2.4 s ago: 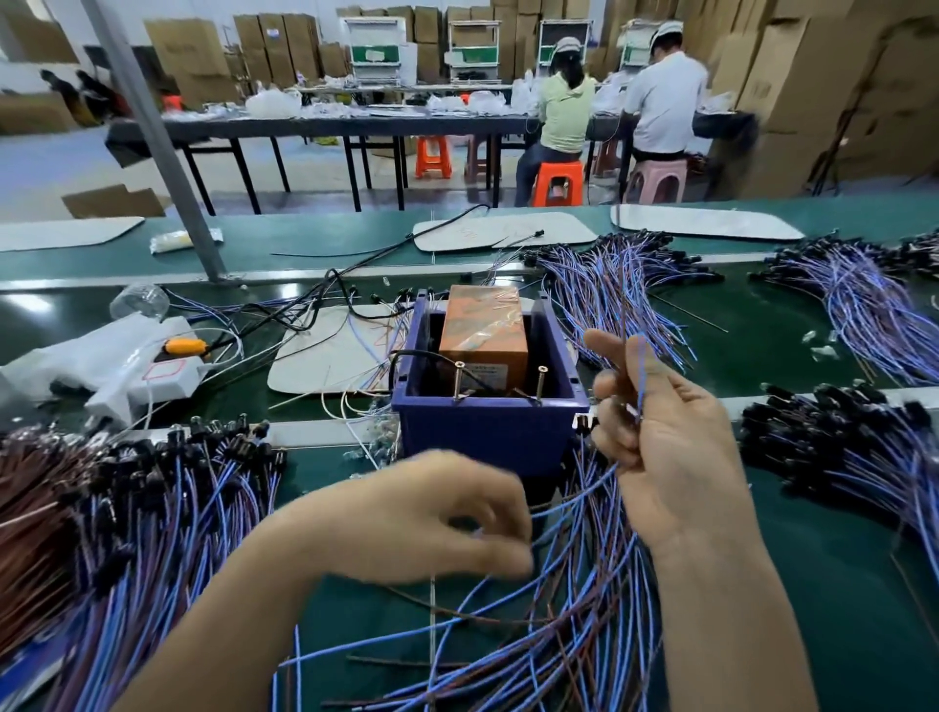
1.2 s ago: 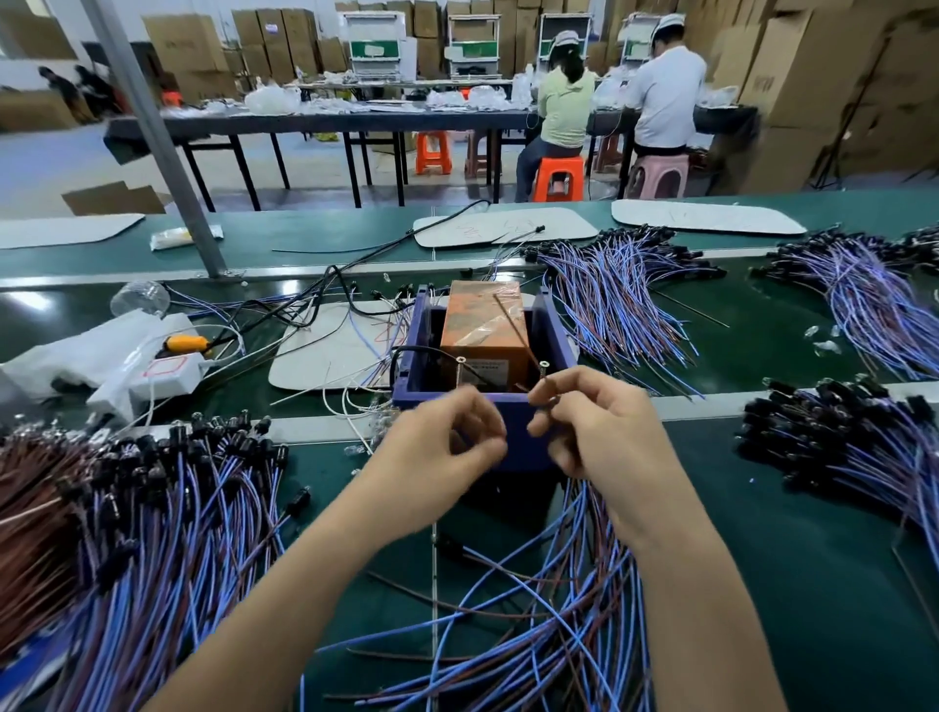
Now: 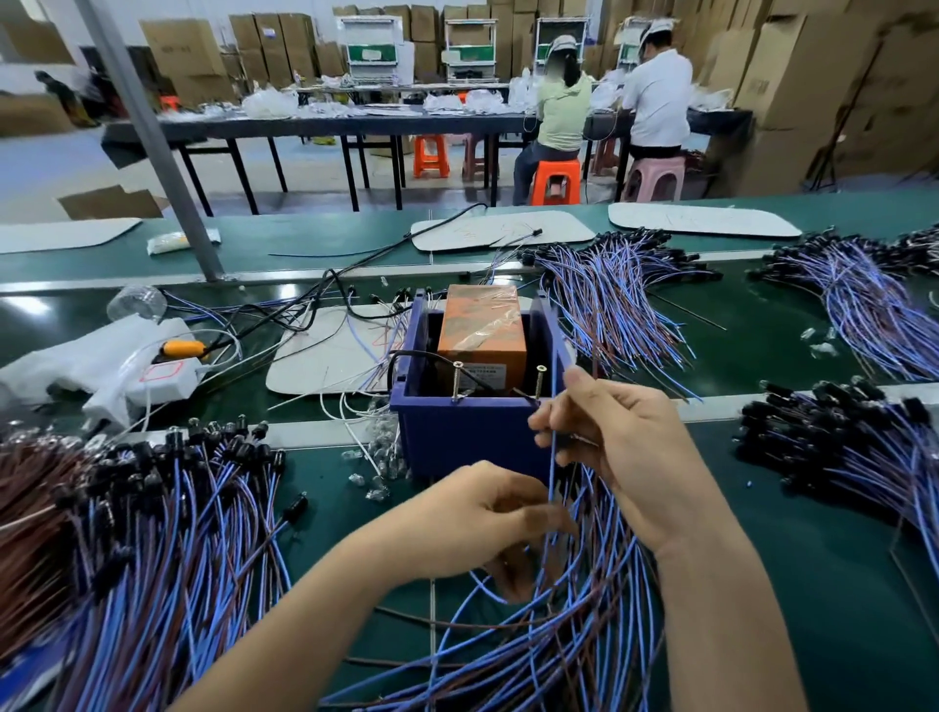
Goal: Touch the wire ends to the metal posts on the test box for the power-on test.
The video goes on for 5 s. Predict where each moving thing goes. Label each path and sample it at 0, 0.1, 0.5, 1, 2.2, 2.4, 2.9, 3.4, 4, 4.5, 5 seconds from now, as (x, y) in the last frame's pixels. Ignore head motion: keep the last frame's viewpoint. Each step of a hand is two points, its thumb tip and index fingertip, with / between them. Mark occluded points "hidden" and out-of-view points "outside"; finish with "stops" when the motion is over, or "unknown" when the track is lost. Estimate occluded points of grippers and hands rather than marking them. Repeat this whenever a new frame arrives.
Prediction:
blue and brown wire pair with black bulb socket: (552, 492) (556, 508) (507, 566) (520, 562) (538, 555) (511, 543) (448, 418) hidden hidden hidden hidden
blue and brown wire pair with black bulb socket: hidden hidden hidden hidden hidden hidden hidden hidden (273, 563) (330, 545) (567, 508)
left hand: (555, 511)/(566, 527) (525, 496)/(549, 492) (481, 411)/(501, 424) (472, 428)/(483, 438) (515, 425)/(530, 442) (509, 401)/(514, 420) unknown
right hand: (564, 366)/(554, 432) (550, 378)/(541, 452) (526, 395)/(529, 465) (542, 426)/(579, 491) (508, 424)/(542, 513) (493, 434)/(490, 507) (501, 501)/(511, 508) (653, 503)/(600, 478) (577, 466)/(551, 465) (444, 371)/(365, 446) (660, 337)/(674, 328)

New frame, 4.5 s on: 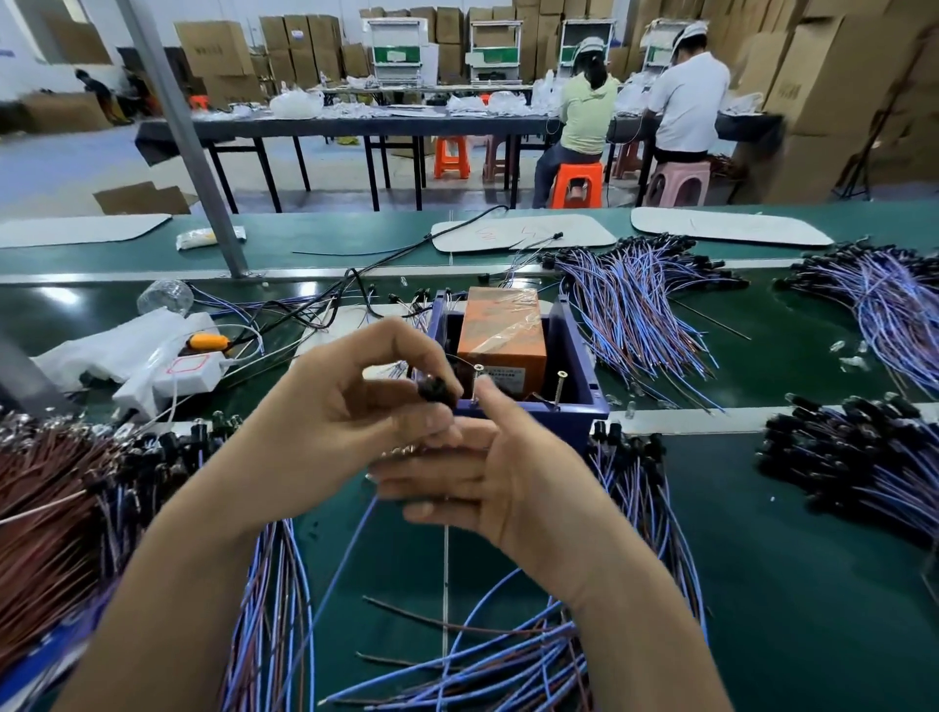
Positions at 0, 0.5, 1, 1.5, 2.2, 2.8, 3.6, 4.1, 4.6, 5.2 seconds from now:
blue and brown wire pair with black bulb socket: (352, 543) (588, 517) (602, 476) (576, 524) (590, 577) (595, 582) (602, 582) (601, 584) (585, 563) (551, 552)
left hand: (461, 411)/(447, 384) (395, 500)/(397, 482) (475, 388)/(509, 370) (508, 408)/(533, 418) (481, 419)/(504, 470) (469, 417)/(490, 468) (469, 420)/(490, 470) (472, 420)/(491, 470) (524, 424)/(548, 425) (456, 372)/(478, 394)
right hand: (467, 374)/(387, 446) (689, 347)/(704, 338) (591, 345)/(512, 390) (528, 394)/(511, 388) (575, 429)/(571, 448) (575, 418)/(567, 438) (589, 410)/(581, 425) (570, 424)/(562, 438) (521, 440)/(524, 470) (488, 612)/(517, 585)

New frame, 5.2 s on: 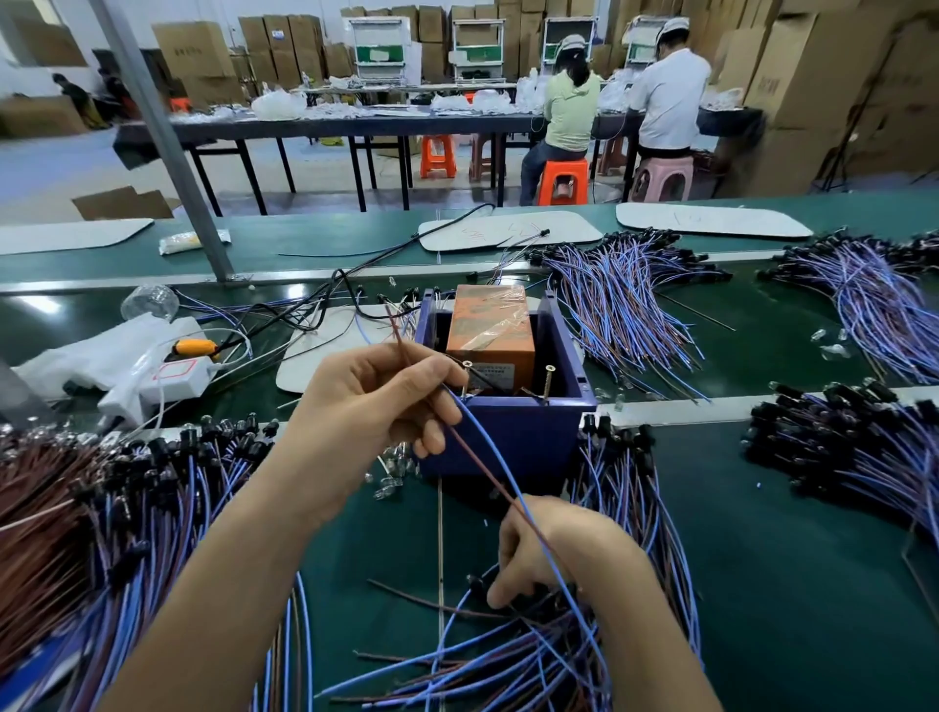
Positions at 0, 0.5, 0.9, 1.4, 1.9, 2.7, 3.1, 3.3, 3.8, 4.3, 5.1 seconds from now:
blue and brown wire pair with black bulb socket: (543, 543) (579, 635) (652, 507) hidden hidden hidden hidden hidden hidden hidden hidden
blue and brown wire pair with black bulb socket: hidden hidden hidden (268, 560) (357, 455) (507, 427) (537, 483) (526, 484) (513, 487) (481, 569) (481, 603)
left hand: (444, 368)/(466, 390) (243, 326)/(324, 326) (284, 459)/(284, 451) (280, 465)/(299, 452) (397, 392)/(450, 398) (479, 366)/(534, 479) (392, 322)/(435, 321) (407, 332)/(445, 330) (451, 383)/(479, 397) (514, 442)/(533, 466) (458, 407)/(488, 440)
right hand: (483, 606)/(511, 579) (543, 569)/(569, 575) (642, 421)/(670, 386) (612, 415)/(615, 390) (516, 383)/(443, 422) (517, 456)/(536, 457) (609, 539)/(599, 512) (564, 534)/(561, 515) (539, 544)/(529, 545) (521, 410)/(506, 443) (559, 442)/(541, 455)

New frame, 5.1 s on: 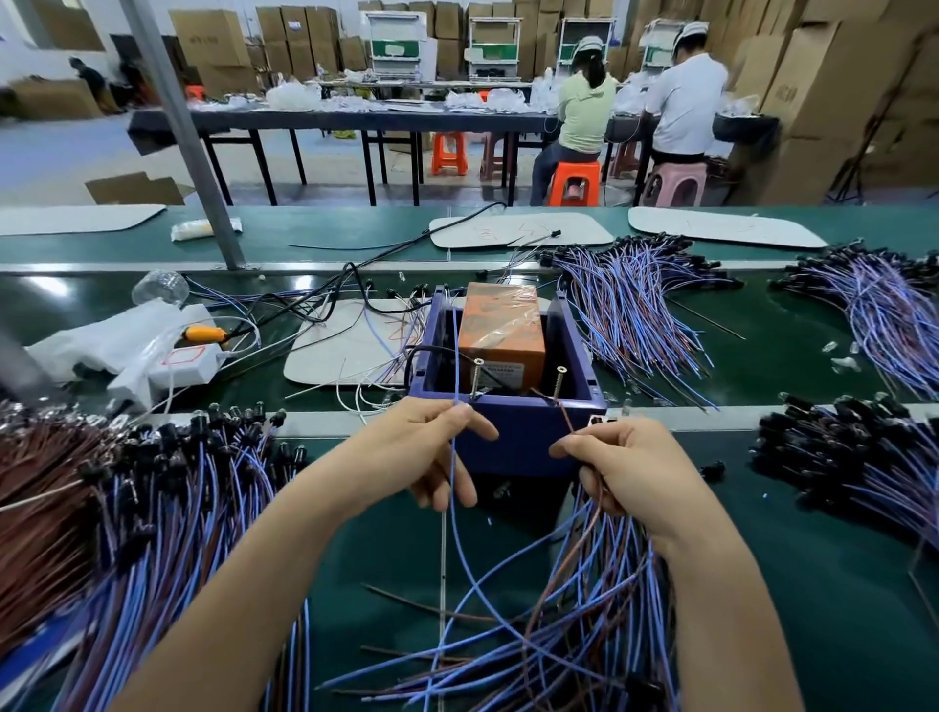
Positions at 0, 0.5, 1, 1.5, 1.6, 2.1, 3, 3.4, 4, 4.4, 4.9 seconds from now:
blue and brown wire pair with black bulb socket: (484, 602) (487, 594) (442, 606) (431, 614) (430, 615) (431, 620) (521, 535) (516, 412) hidden hidden hidden
blue and brown wire pair with black bulb socket: hidden hidden hidden hidden hidden hidden hidden hidden hidden (277, 552) (423, 558)
left hand: (468, 405)/(496, 439) (452, 389)/(492, 428) (449, 434)/(467, 504) (455, 452)/(458, 528) (456, 456)/(457, 531) (456, 459)/(457, 536) (495, 381)/(511, 402) unknown
right hand: (567, 444)/(548, 456) (570, 436)/(552, 446) (579, 429)/(559, 440) (578, 429)/(558, 442) (578, 428)/(558, 441) (575, 433)/(557, 443) (490, 435)/(501, 384) (558, 470)/(561, 482) (657, 502)/(623, 504) (605, 493)/(584, 491) (482, 384)/(408, 423)

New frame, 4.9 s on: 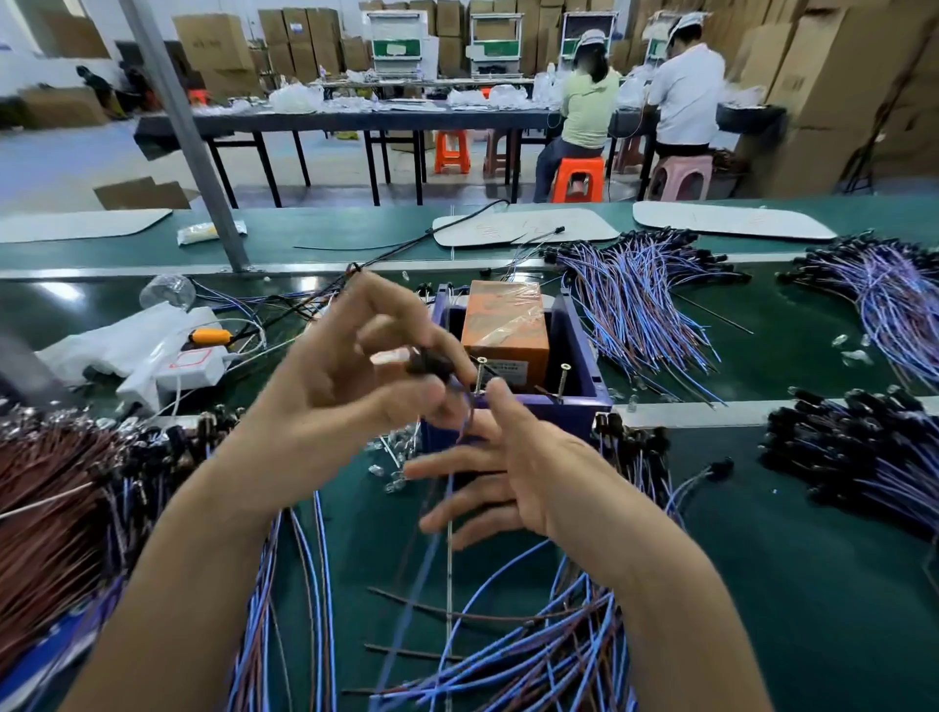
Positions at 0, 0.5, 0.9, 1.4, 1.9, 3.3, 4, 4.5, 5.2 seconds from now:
blue and brown wire pair with black bulb socket: (425, 558) (543, 469) (574, 445) (505, 537) (515, 586) (524, 595) (521, 593) (523, 605) (517, 618)
left hand: (452, 387)/(433, 351) (501, 546)/(479, 565) (441, 346)/(484, 344) (458, 364)/(495, 363) (506, 395)/(527, 387) (474, 409)/(492, 437) (477, 406)/(496, 435) (474, 402)/(491, 432) (464, 392)/(456, 416)
right hand: (483, 383)/(411, 423) (568, 364)/(551, 350) (562, 349)/(504, 421) (477, 460)/(466, 481) (518, 412)/(519, 419) (558, 422)/(544, 441) stops

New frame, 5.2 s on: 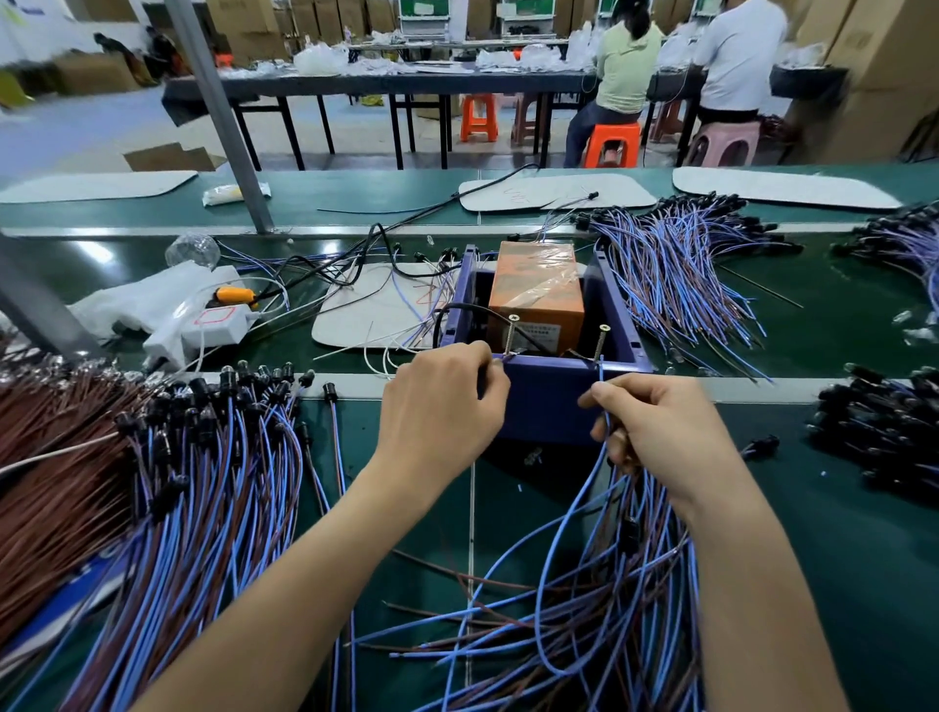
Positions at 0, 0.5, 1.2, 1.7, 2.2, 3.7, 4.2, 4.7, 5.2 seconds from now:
blue and brown wire pair with black bulb socket: (541, 587) (544, 574) (508, 567) (500, 553) (501, 558) (495, 575) (496, 572) (482, 579) (619, 430)
left hand: (493, 353)/(483, 378) (511, 350)/(531, 367) (556, 406)/(565, 347) (498, 374)/(499, 377) (499, 364)/(495, 384) (501, 360)/(498, 386) (579, 429)/(589, 444) (577, 408)/(584, 434) (544, 539)/(573, 515)
right hand: (596, 387)/(578, 403) (596, 386)/(579, 403) (555, 378)/(553, 395) (588, 346)/(568, 368) (590, 350)/(568, 370) (584, 396)/(560, 412) (581, 385)/(557, 385) (592, 544)/(604, 529) (731, 411)/(746, 377)

